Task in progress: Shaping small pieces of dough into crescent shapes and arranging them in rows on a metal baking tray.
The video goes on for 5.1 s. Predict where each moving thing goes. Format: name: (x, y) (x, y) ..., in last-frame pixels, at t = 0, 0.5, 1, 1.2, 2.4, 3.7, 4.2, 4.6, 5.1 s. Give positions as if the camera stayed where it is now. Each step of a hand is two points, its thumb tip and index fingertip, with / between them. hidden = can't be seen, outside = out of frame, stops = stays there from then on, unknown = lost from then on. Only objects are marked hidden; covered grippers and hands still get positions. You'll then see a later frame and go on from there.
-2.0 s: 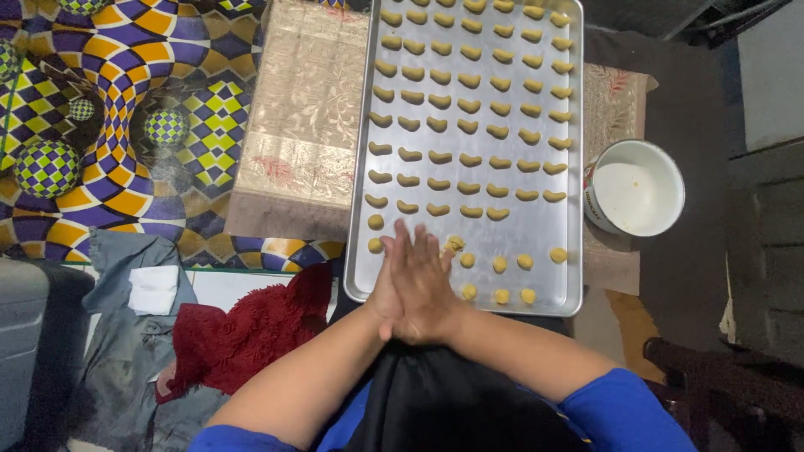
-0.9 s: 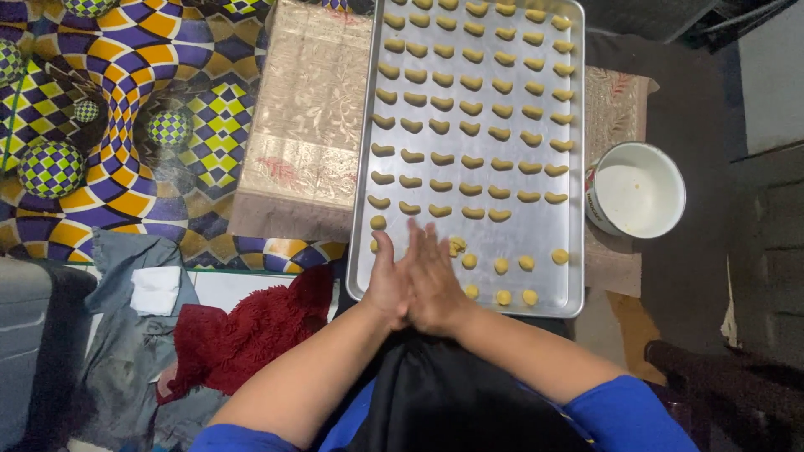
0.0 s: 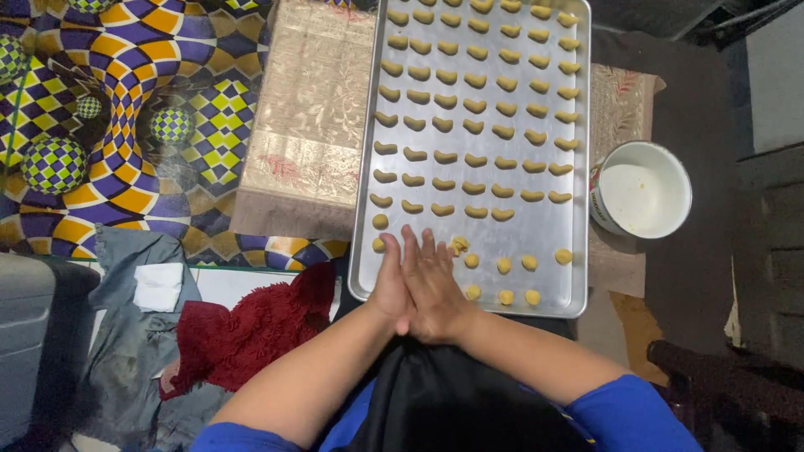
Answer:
left hand: (383, 232)/(429, 223) (383, 233)/(437, 230) (386, 229)/(439, 229) (383, 229)/(451, 238) (387, 233)/(440, 231) (378, 227)/(448, 235) (387, 228)/(441, 220) (386, 226)/(445, 231) (377, 232)/(428, 243)
right hand: (394, 323)/(413, 238) (397, 331)/(413, 239) (400, 331)/(417, 239) (407, 300)/(431, 216) (398, 337)/(412, 246) (387, 336)/(400, 244) (392, 328)/(404, 245) (392, 299)/(411, 233) (418, 304)/(410, 279)

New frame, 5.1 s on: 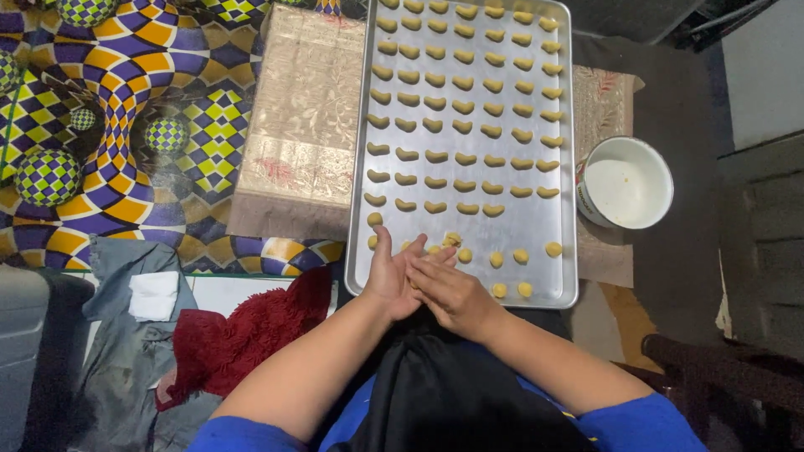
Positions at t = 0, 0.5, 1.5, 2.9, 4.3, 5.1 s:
small yellow dough piece: (413, 286) (420, 295) (549, 259) (455, 264) hidden (501, 261)
left hand: (370, 229)/(420, 240) (388, 233)/(435, 251) (384, 215)/(420, 224) (406, 228)/(433, 236) (476, 214)/(521, 198) (444, 205)/(510, 215)
right hand: (411, 297)/(403, 273) (415, 299)/(409, 284) (545, 263)/(552, 247) (458, 267)/(457, 254) (475, 268)/(532, 195) (508, 253)/(515, 202)

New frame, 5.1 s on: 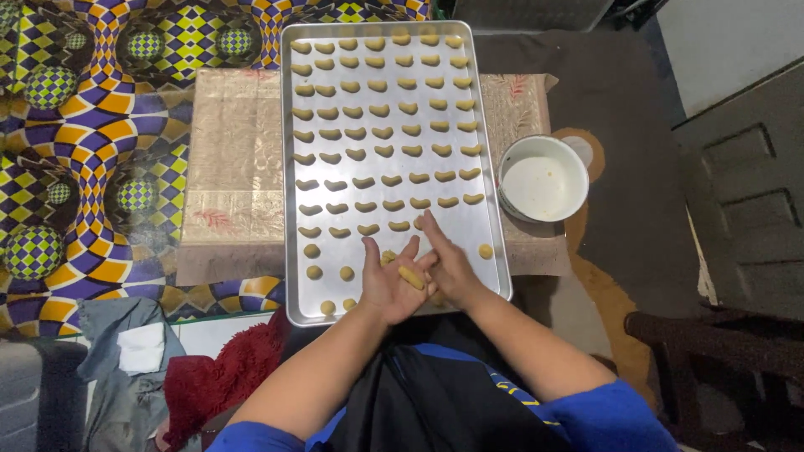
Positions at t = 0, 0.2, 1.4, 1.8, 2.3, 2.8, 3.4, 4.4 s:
small yellow dough piece: (411, 276) (409, 275) (453, 221) stops
small yellow dough piece: (388, 257) (388, 257) (388, 257) (388, 257) (388, 257) (388, 257) (385, 255) (363, 278)
left hand: (353, 232)/(421, 230) (356, 239)/(414, 234) (389, 234)/(389, 236) (357, 237)/(361, 238) (344, 236)/(350, 234) (324, 247)/(330, 245) (343, 245)/(349, 243) (342, 244)/(378, 241)
right hand: (418, 268)/(428, 217) (423, 281)/(419, 266) (456, 230)/(454, 222) (453, 229)/(449, 223) (433, 233)/(431, 221) (408, 251)/(409, 244) (388, 260)/(381, 249) (399, 268)/(396, 258)

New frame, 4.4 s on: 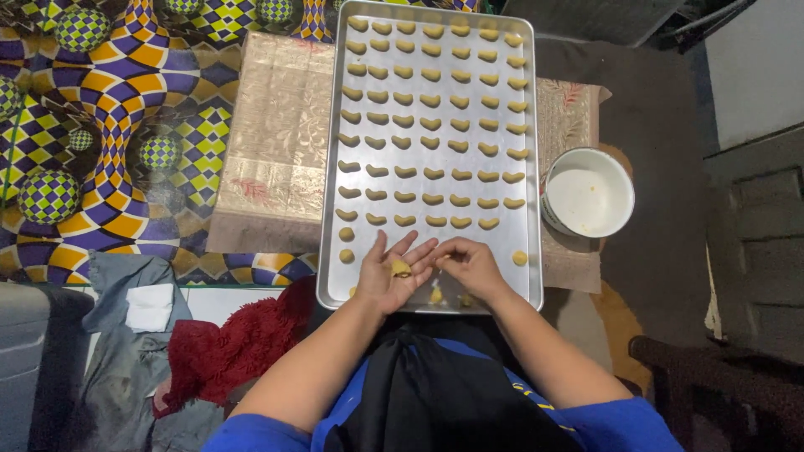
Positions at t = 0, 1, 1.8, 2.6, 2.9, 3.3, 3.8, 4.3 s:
left hand: (380, 230)/(415, 231) (386, 219)/(441, 223) (395, 217)/(450, 224) (396, 226)/(441, 228) (403, 246)/(448, 237) (401, 227)/(455, 232) (400, 230)/(456, 246) (391, 220)/(436, 217)
right hand: (434, 261)/(432, 251) (395, 324)/(414, 242) (393, 323)/(415, 248) (391, 332)/(418, 241) (406, 271)/(444, 213) (415, 264)/(448, 212) (405, 284)/(438, 216) (396, 309)/(424, 232)

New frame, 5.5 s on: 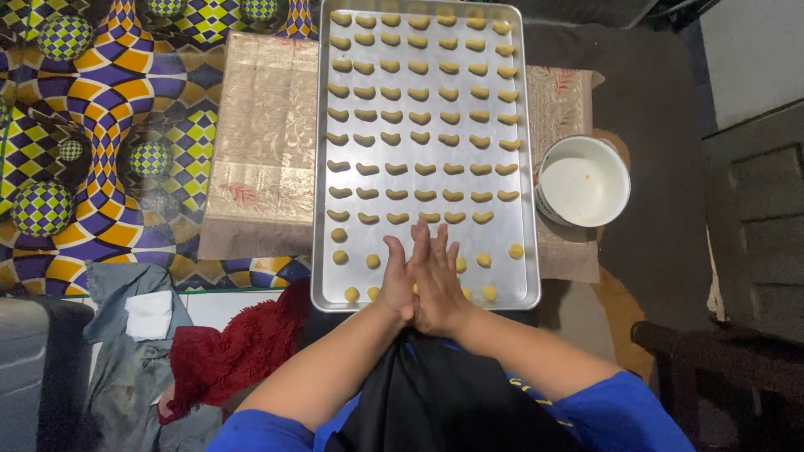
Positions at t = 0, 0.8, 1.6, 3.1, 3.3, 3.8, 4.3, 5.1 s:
small yellow dough piece: (416, 289) (420, 273) (422, 280) hidden hidden (480, 235) (501, 229) (505, 232)
left hand: (377, 231)/(434, 213) (367, 236)/(435, 227) (413, 229)/(424, 229) (427, 238)/(435, 239) (429, 239)/(429, 233) (406, 236)/(407, 226) (411, 240)/(405, 234) (408, 242)/(403, 235)
right hand: (401, 308)/(427, 226) (439, 274)/(431, 232) (418, 286)/(414, 269) (424, 281)/(423, 280) (424, 282)/(424, 282) (482, 237)/(481, 233) (506, 234)/(508, 224) (500, 239)/(508, 222)

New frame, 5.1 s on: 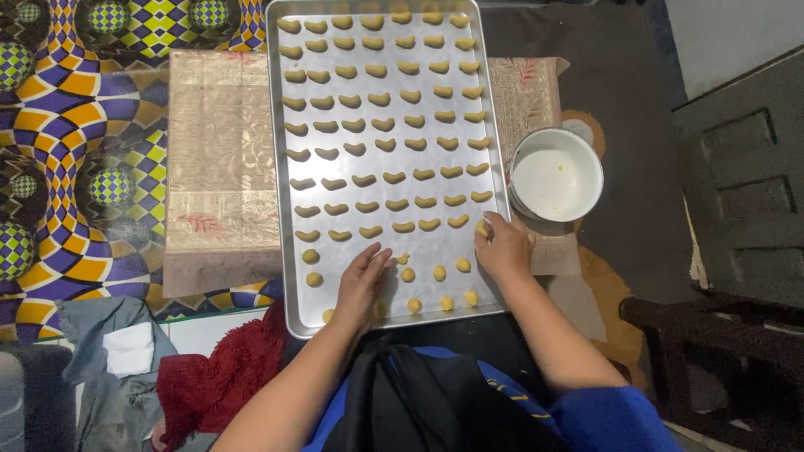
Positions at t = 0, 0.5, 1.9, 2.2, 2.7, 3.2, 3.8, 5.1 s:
small yellow dough piece: (482, 229) (425, 270) hidden (409, 282) hidden hidden hidden (413, 275)
left hand: (382, 254)/(377, 244) (419, 261)/(425, 255) (368, 235)/(433, 237) (359, 241)/(422, 238) (373, 241)/(442, 246) (360, 242)/(422, 228) (360, 262)/(426, 229) (362, 242)/(407, 240)
right hand: (478, 236)/(484, 218) (430, 278)/(423, 268) (398, 281)/(390, 231) (388, 296)/(402, 222) (390, 303)/(410, 222) (379, 326)/(394, 249) (385, 281)/(430, 212) (407, 287)/(409, 269)

